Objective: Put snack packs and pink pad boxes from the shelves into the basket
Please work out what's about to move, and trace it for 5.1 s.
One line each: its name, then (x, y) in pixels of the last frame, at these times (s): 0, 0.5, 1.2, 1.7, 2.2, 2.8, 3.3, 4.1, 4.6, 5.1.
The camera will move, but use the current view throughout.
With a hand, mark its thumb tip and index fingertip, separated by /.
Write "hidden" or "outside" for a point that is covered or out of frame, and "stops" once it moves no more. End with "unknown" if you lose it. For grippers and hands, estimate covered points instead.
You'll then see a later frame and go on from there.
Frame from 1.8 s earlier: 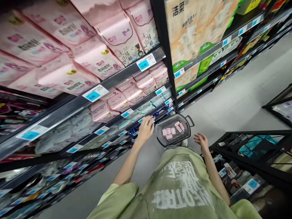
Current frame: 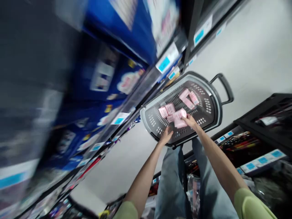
pink sanitary pad pack: (180, 118) outside hidden hidden hidden hidden hidden hidden hidden hidden
left hand: (173, 131)/(171, 126) outside unknown

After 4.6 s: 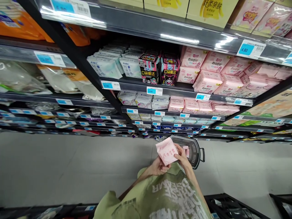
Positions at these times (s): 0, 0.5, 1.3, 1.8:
pink sanitary pad pack: (167, 151) (168, 145) (170, 111) (170, 99)
left hand: (168, 156)/(169, 162) (162, 146)/(166, 147) (168, 120)/(163, 108) (172, 100)/(170, 96)
right hand: (174, 156)/(171, 145) (178, 150)/(175, 144) (182, 147)/(182, 144) (189, 151)/(188, 148)

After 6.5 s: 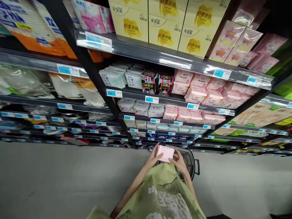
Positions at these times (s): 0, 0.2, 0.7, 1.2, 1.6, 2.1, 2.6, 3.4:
pink sanitary pad pack: (165, 153) (164, 152) (159, 151) (166, 148) (164, 150) (166, 147) (170, 111) (172, 111)
left hand: (162, 153)/(159, 143) (162, 156)/(161, 145) (157, 149)/(155, 146) (161, 153)/(159, 145) (159, 151)/(157, 143) (163, 152)/(161, 143) (170, 116)/(165, 108) (168, 127)/(165, 119)

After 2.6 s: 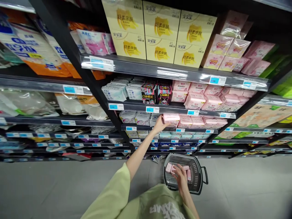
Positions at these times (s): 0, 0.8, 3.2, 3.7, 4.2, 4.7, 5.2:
pink sanitary pad pack: (169, 167) (169, 167) (189, 181) (201, 174) (217, 164) (222, 165) (219, 165)
left hand: (171, 124)/(166, 117) (170, 135)/(167, 127) (190, 174)/(188, 172) unknown
right hand: (177, 169)/(177, 165) (183, 174)/(182, 173) unknown

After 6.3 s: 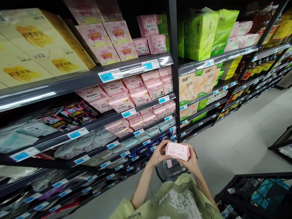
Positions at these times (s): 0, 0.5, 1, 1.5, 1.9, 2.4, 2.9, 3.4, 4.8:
pink sanitary pad pack: (177, 151) (180, 150) (177, 151) (181, 152) (180, 152) (180, 152) (179, 150) (165, 147) (164, 150)
left hand: (171, 158)/(171, 143) (176, 164)/(173, 140) (179, 161)/(176, 141) (177, 163)/(174, 142) (176, 163)/(176, 144) (175, 162)/(175, 144) (175, 160)/(176, 146) (162, 147)/(160, 143) (165, 160)/(161, 145)
right hand: (177, 160)/(182, 145) (190, 145)/(184, 146) (183, 150)/(175, 150) (189, 148)/(178, 146) (189, 148)/(177, 146) (188, 148)/(177, 146) (187, 148)/(177, 145) (172, 155)/(178, 145) (176, 159)/(169, 152)

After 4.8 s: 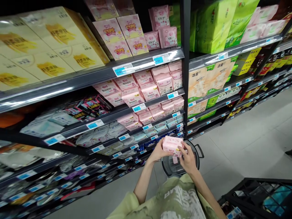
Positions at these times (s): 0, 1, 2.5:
pink sanitary pad pack: (172, 145) (145, 116) (143, 115)
left hand: (173, 155)/(170, 140) (146, 120)/(141, 112) (146, 126)/(144, 121)

